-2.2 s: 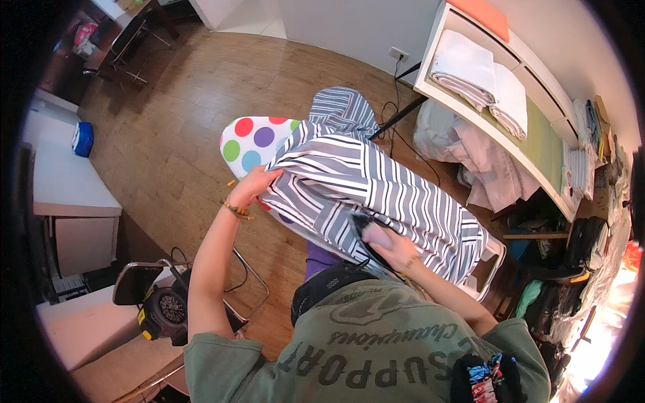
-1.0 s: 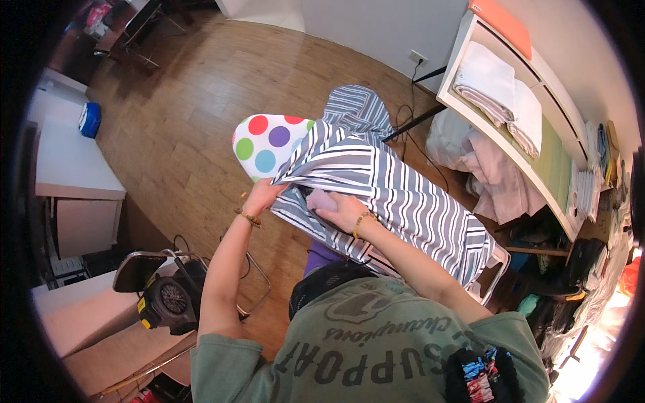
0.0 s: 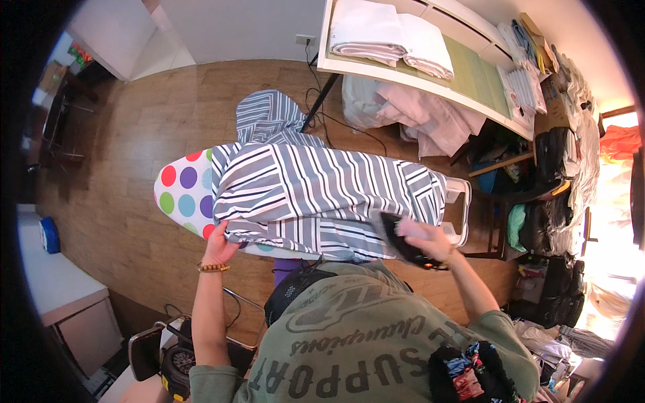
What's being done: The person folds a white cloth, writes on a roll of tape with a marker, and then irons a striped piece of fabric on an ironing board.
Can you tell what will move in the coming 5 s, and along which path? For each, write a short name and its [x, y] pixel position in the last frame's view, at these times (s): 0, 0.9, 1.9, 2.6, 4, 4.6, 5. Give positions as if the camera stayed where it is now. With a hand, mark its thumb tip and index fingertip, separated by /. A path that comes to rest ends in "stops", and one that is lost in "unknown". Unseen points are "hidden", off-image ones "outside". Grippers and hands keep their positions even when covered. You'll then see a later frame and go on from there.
black iron with pink handle: [411, 240] [355, 235] [375, 223] [365, 215] [377, 197] [361, 201] [351, 221]
left hand: [227, 218]/[240, 213] [243, 222]/[248, 225] [235, 182]/[246, 181] [243, 171]/[244, 177] [241, 175]/[241, 178] [241, 188]/[240, 192] [235, 192]/[234, 200]
right hand: [407, 241]/[409, 230] [365, 247]/[360, 230] [379, 236]/[375, 217] [363, 224]/[368, 208] [375, 203]/[382, 192] [358, 207]/[365, 193] [360, 236]/[356, 216]

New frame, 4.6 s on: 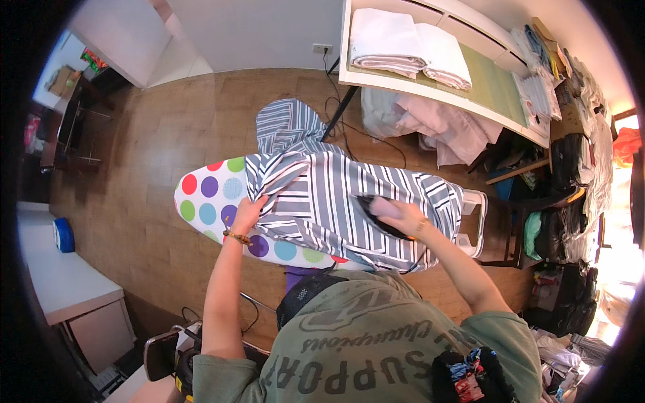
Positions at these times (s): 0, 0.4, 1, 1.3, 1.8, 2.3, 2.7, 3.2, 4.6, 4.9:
gray and white striped fitted sheet: [338, 199] [339, 198] [350, 199] [355, 196] [346, 207] [349, 202] [353, 205] [389, 208] [456, 142] [320, 47]
black iron with pink handle: [384, 215] [373, 234] [293, 225] [340, 218] [417, 247] [312, 242] [424, 230] [470, 227] [482, 218] [482, 218]
left hand: [266, 198]/[265, 202] [260, 203]/[259, 210] [265, 228]/[260, 222] [256, 229]/[267, 227] [262, 233]/[269, 229] [273, 232]/[279, 227] [290, 230]/[294, 230] [376, 240]/[382, 242] [529, 80]/[555, 123] unknown
right hand: [381, 220]/[388, 206] [382, 249]/[378, 229] [289, 236]/[296, 223] [338, 230]/[345, 220] [420, 261]/[417, 242] [312, 254]/[318, 242] [421, 231]/[429, 223] [474, 223]/[478, 221] [457, 166]/[473, 157] [409, 154]/[434, 151]

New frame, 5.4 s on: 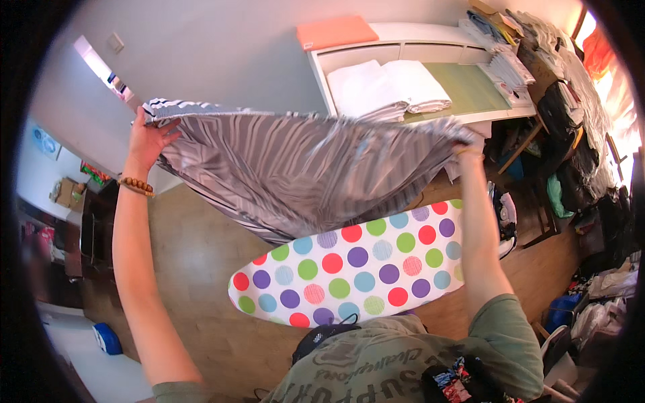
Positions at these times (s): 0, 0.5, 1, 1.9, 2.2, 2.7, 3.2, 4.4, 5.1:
gray and white striped fitted sheet: [307, 166] [321, 236] [349, 248] [370, 247] [360, 261] [363, 263] [342, 273] [342, 263] [332, 270]
black iron with pink handle: [503, 214] [503, 214] [503, 214] [503, 214] [503, 214] [503, 214] [485, 209] [404, 244] [279, 266]
left hand: [140, 112]/[160, 107] [213, 310]/[225, 301] [304, 282]/[314, 281] [198, 305]/[204, 298] [208, 316]/[215, 311] [215, 325]/[221, 321] [224, 325]/[228, 322] [208, 303]/[221, 298] [216, 296]/[227, 292]
right hand: [458, 134]/[454, 128] [467, 231]/[460, 226] [447, 256]/[438, 255] [497, 228]/[491, 225] [478, 260]/[474, 262] [467, 271]/[462, 272] [490, 212]/[492, 206] [406, 241]/[415, 237] [290, 274]/[289, 259]

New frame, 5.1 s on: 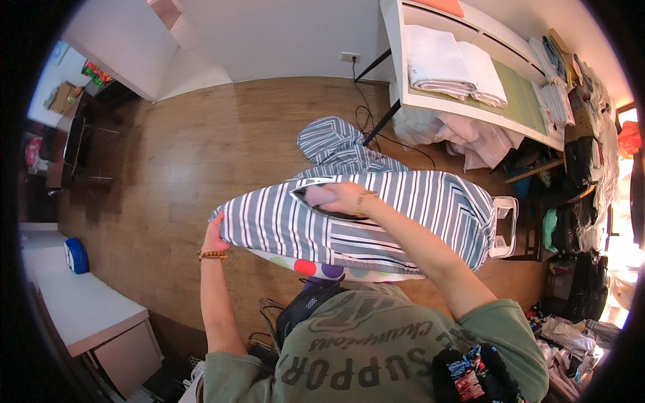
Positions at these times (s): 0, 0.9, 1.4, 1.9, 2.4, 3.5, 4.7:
black iron with pink handle: [322, 198] [389, 217] [274, 220] [443, 234] [355, 265] [465, 271] [311, 219]
left hand: [222, 211]/[236, 210] [250, 215]/[261, 211] [250, 238]/[261, 228] [221, 230]/[234, 229] [226, 231]/[229, 231] [221, 222]/[223, 229] [222, 225]/[229, 235]
right hand: [326, 209]/[326, 193] [396, 226]/[399, 210] [274, 228]/[277, 214] [439, 230]/[444, 222] [365, 276]/[363, 259] [467, 264]/[466, 269] [305, 234]/[313, 217]

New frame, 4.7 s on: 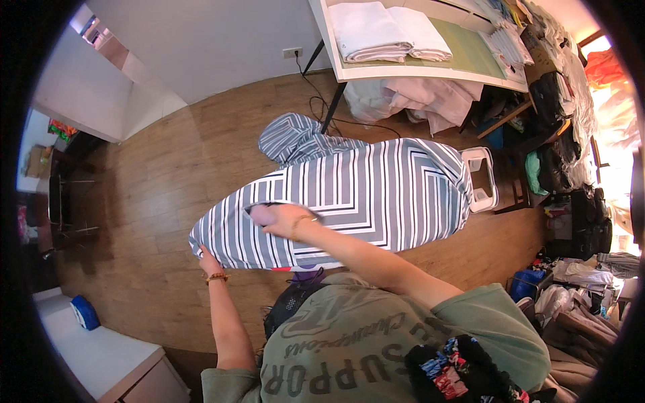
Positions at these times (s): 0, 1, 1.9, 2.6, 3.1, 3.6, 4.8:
gray and white striped fitted sheet: [338, 196] [333, 201] [350, 184] [392, 182] [441, 175] [422, 182] [342, 159]
black iron with pink handle: [270, 216] [380, 239] [454, 213] [485, 172] stops
left hand: [199, 245]/[209, 253] [195, 243]/[205, 258] [211, 200]/[212, 190] [408, 214]/[410, 216] [466, 216]/[469, 222] [462, 226]/[465, 232] [226, 196]/[239, 187]
right hand: [268, 231]/[273, 214] [380, 248]/[383, 234] [452, 211]/[455, 209] [481, 172]/[483, 168] [492, 190]/[493, 191] [472, 223]/[466, 216] [469, 182]/[467, 176]

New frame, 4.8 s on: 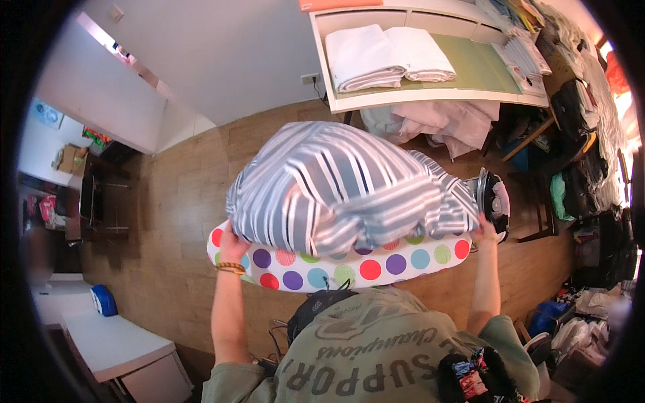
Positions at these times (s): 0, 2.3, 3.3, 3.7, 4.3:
gray and white striped fitted sheet: [338, 188] [339, 74] [358, 228] [361, 225] [360, 221]
right hand: [479, 213]/[478, 207] [591, 59]/[581, 46] [460, 263]/[459, 262] [449, 181]/[450, 175] [429, 171]/[438, 169]

